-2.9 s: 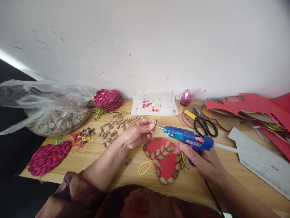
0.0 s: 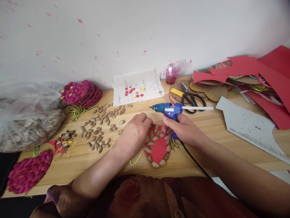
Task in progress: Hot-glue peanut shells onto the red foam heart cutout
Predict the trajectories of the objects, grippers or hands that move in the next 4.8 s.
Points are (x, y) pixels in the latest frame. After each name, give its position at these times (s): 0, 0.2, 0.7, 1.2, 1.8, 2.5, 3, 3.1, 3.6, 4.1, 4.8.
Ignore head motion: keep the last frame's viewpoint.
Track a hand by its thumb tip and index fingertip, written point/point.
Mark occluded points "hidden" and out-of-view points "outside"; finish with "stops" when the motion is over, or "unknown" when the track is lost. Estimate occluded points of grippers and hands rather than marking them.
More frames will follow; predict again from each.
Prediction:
left hand: (148, 125)/(150, 127) (148, 126)/(150, 127) (147, 126)/(149, 127) (147, 124)/(151, 124) (147, 123)/(150, 124) (149, 124)/(151, 127) (148, 124)/(151, 127) (147, 124)/(151, 124) (144, 137)/(153, 125) stops

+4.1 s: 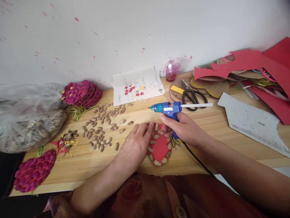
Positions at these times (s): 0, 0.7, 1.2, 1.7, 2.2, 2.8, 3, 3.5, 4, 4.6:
left hand: (147, 136)/(153, 124) (146, 134)/(154, 125) (151, 124)/(153, 125) (151, 123)/(153, 125) (151, 123)/(152, 126) (145, 134)/(154, 123) (146, 135)/(155, 124) (148, 133)/(155, 125) (148, 133)/(155, 127) (151, 135)/(153, 129)

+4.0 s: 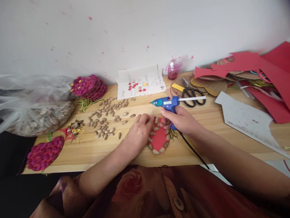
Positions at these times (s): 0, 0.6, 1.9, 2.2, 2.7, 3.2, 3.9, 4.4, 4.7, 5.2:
blue hot glue gun: (167, 104) (168, 102) (174, 98) (173, 97) (171, 99) (174, 96) (176, 96) (177, 94) stops
red foam heart with shells and tassel: (157, 135) (157, 135) (157, 135) (157, 135) (153, 133) (155, 127) (157, 129) (156, 127) (154, 126) (154, 126)
left hand: (149, 125)/(156, 120) (151, 127)/(154, 122) (151, 126)/(152, 123) (149, 125)/(154, 122) (168, 158)/(168, 134) (135, 139)/(147, 140) (143, 144)/(146, 143) (139, 125)/(143, 130) (140, 134)/(143, 128) (146, 136)/(147, 129)
right hand: (160, 111)/(162, 116) (157, 110)/(163, 115) (163, 107)/(168, 107) (161, 109)/(170, 106) (161, 109)/(164, 110) (165, 107)/(169, 106) (167, 106)/(169, 103) (168, 105)/(171, 103) stops

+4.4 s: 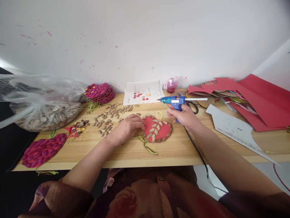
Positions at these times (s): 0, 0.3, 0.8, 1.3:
left hand: (141, 126)/(145, 131) (143, 133)/(145, 128) (147, 136)/(149, 130) (144, 159)/(150, 151)

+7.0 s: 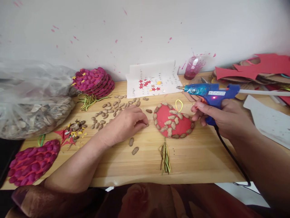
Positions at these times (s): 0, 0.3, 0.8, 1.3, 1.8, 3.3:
left hand: (146, 123)/(147, 126) (146, 122)/(145, 125) (143, 121)/(145, 123) (143, 122)/(145, 125) (145, 124)/(146, 126) (173, 128)/(176, 132)

